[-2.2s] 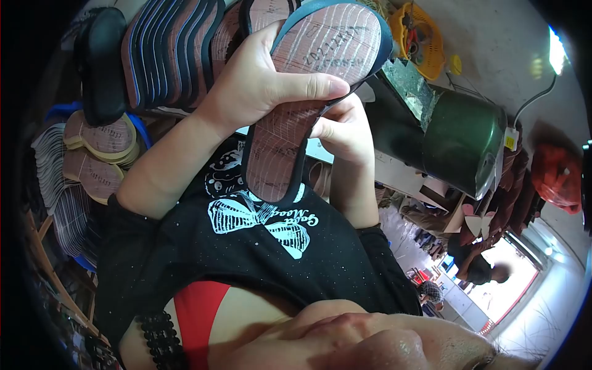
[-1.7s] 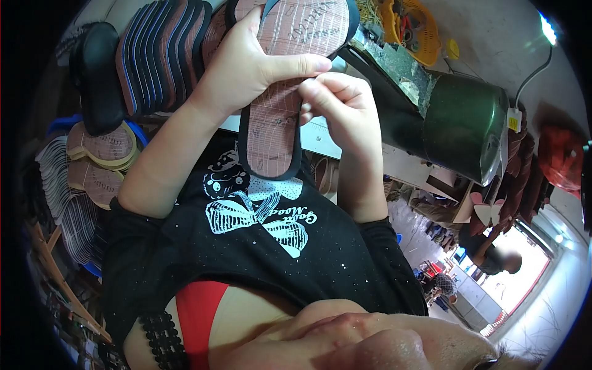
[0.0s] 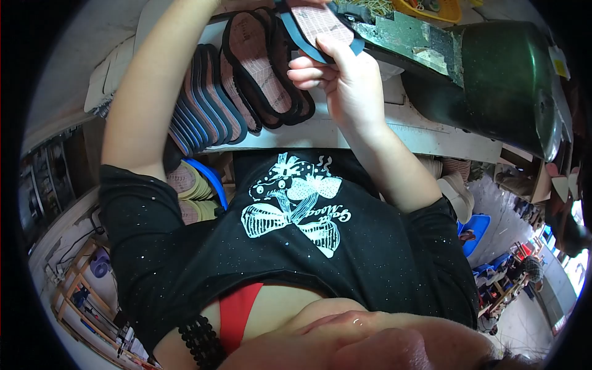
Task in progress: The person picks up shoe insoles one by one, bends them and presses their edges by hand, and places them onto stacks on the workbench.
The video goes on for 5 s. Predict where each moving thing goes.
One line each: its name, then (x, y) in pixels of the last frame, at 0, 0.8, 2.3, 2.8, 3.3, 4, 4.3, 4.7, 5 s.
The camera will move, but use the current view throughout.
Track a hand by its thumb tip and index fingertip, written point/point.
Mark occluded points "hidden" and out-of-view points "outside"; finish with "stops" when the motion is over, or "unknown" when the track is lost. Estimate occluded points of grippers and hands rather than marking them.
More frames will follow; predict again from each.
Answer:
pink insole with dark fabric edging: (310, 11) (250, 62) (308, 21) (274, 7) (262, 63) (325, 66) (322, 44) (237, 67) (221, 54)
pink insole with dark fabric edging: (225, 100) (225, 100) (225, 100) (225, 100) (225, 100) (225, 100) (225, 100) (225, 100) (213, 96)
left hand: (319, 1)/outside (311, 20)/(281, 32) (317, 7)/outside outside (296, 36)/(261, 39) (317, 28)/(294, 40) (319, 4)/(289, 20) (202, 54)/(199, 69) (222, 95)/(214, 101)
right hand: (328, 39)/(305, 44) (332, 17)/(311, 22) (316, 63)/(300, 66) (339, 24)/(312, 29) (332, 31)/(313, 32) (323, 61)/(319, 77) (344, 77)/(334, 85) (271, 102)/(283, 91) (258, 126)/(265, 117)

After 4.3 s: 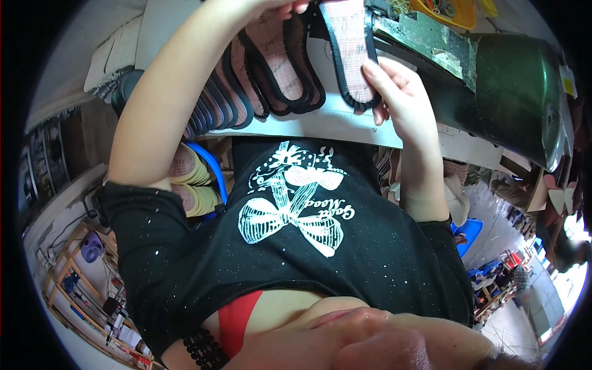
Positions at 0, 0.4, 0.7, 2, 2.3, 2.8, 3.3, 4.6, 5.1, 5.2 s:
pink insole with dark fabric edging: (348, 32) (253, 47) (251, 52) stops
pink insole with dark fabric edging: (234, 92) (234, 92) (210, 83) (238, 115) (279, 105) (289, 103) (283, 63) outside outside outside
left hand: outside/(314, 5) (217, 32)/(212, 47) (231, 77)/(222, 83) (228, 58)/(245, 38) (277, 65)/(278, 48) (319, 95)/(303, 34) (298, 9)/outside outside (320, 0)/outside (317, 2)/outside
right hand: (365, 68)/(353, 76) (287, 87)/(298, 77) (269, 110)/(276, 102) (292, 115)/(272, 79) (305, 118)/(302, 76) (318, 132)/(308, 104) (326, 60)/(321, 72) (349, 23)/(332, 27) (357, 11)/(335, 19) (358, 13)/(334, 21)

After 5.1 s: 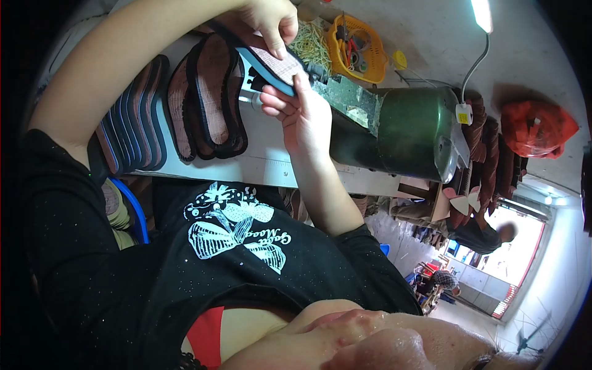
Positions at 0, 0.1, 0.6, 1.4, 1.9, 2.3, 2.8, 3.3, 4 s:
pink insole with dark fabric edging: (257, 46) (255, 49) (247, 61) (285, 133) (278, 90) (282, 73) (269, 47) (231, 69) (277, 112)
left hand: (277, 61)/(275, 52) (276, 63)/(276, 54) (278, 67)/(267, 57) (291, 75)/(274, 89) (301, 84)/(294, 76) (288, 66)/(261, 37) (282, 62)/(282, 39) (276, 66)/(242, 56) (285, 89)/(248, 93)
right hand: (303, 76)/(281, 78) (303, 78)/(280, 79) (310, 77)/(286, 79) (283, 145)/(277, 139) (293, 93)/(282, 92) (273, 112)/(261, 114) (301, 82)/(281, 85) (306, 79)/(283, 84) (278, 107)/(273, 99)

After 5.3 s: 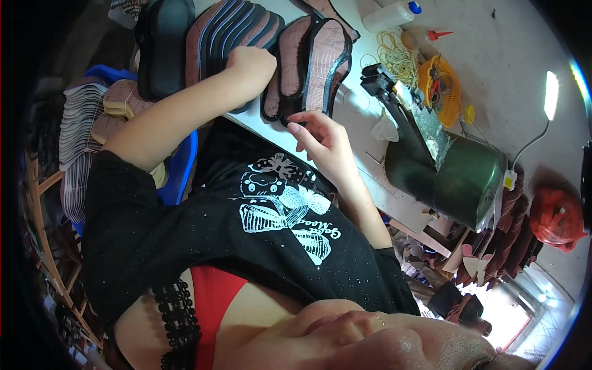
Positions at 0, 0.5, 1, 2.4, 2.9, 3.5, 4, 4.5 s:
pink insole with dark fabric edging: (261, 51) (379, 88) (399, 137) (380, 110) (380, 103) (405, 95) (406, 78) (399, 67)
left hand: (259, 72)/(254, 70) (386, 95)/(383, 89) (438, 104)/(428, 102) (410, 103)/(397, 71) (397, 62)/(386, 59) (423, 56)/(427, 63) (408, 89)/(414, 73) (410, 86)/(402, 68)
right hand: (292, 127)/(294, 123) (348, 145)/(363, 101) (400, 204)/(383, 162) (392, 124)/(384, 124) (404, 118)/(390, 115) (404, 121)/(389, 116) (410, 99)/(395, 92) (412, 103)/(396, 89)

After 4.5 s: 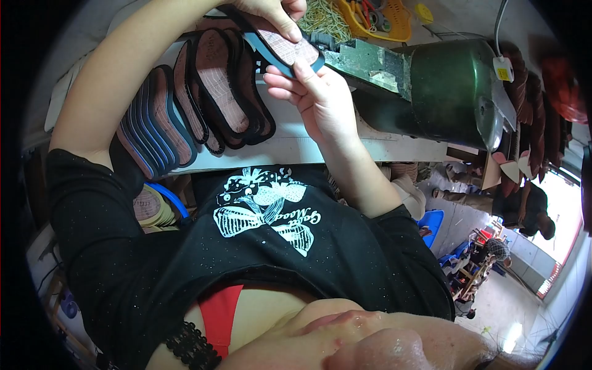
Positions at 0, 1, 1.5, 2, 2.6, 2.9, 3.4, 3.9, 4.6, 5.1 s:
pink insole with dark fabric edging: (270, 32) (234, 91) (294, 114) (288, 68) (283, 48) (276, 33) (258, 36) (238, 81) (292, 91) (305, 69)
left hand: (294, 42)/(283, 26) (286, 49)/(255, 56) (298, 39)/(272, 65) (292, 58)/(276, 42) (294, 33)/(258, 0) (287, 32)/(285, 22) (276, 30)/(261, 23) (269, 56)/(246, 56) (294, 74)/(268, 81) (290, 33)/(279, 47)
right hand: (305, 60)/(283, 57) (311, 57)/(289, 55) (309, 141)/(302, 137) (310, 71)/(297, 73) (296, 82)/(279, 84) (308, 63)/(285, 66) (312, 61)/(289, 62) (313, 62)/(294, 66) (302, 88)/(299, 90) (320, 102)/(311, 114)

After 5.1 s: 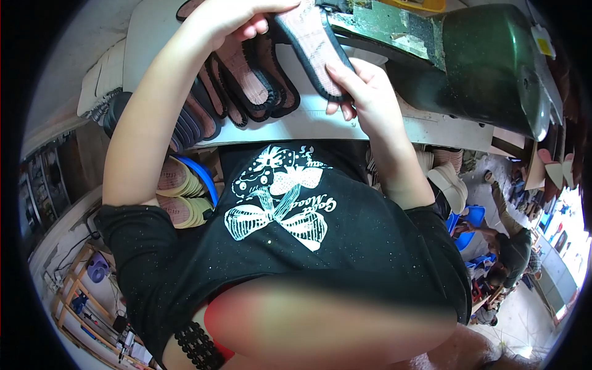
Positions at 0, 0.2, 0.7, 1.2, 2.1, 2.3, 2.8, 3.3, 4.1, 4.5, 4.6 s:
pink insole with dark fabric edging: (310, 32) (293, 13) (188, 81) stops
pink insole with dark fabric edging: (201, 113) (201, 113) (185, 101) (181, 108) (196, 115) (207, 123) (248, 105) (260, 110) (292, 44) (313, 35) (314, 29)
left hand: outside/(284, 14) outside/(266, 1) (191, 87)/(175, 88) (188, 94)/(184, 98) (156, 69)/(192, 35) (179, 58)/(208, 43) (259, 81)/(249, 58) (268, 83)/(264, 37) outside outside outside
right hand: (330, 65)/(323, 80) (309, 40)/(302, 56) (234, 108)/(240, 83) (237, 120)/(238, 113) (246, 141)/(242, 110) (301, 135)/(244, 119) (264, 127)/(256, 102) (272, 130)/(272, 106) (306, 33)/(297, 41) (327, 78)/(313, 82) (318, 77)/(301, 83)

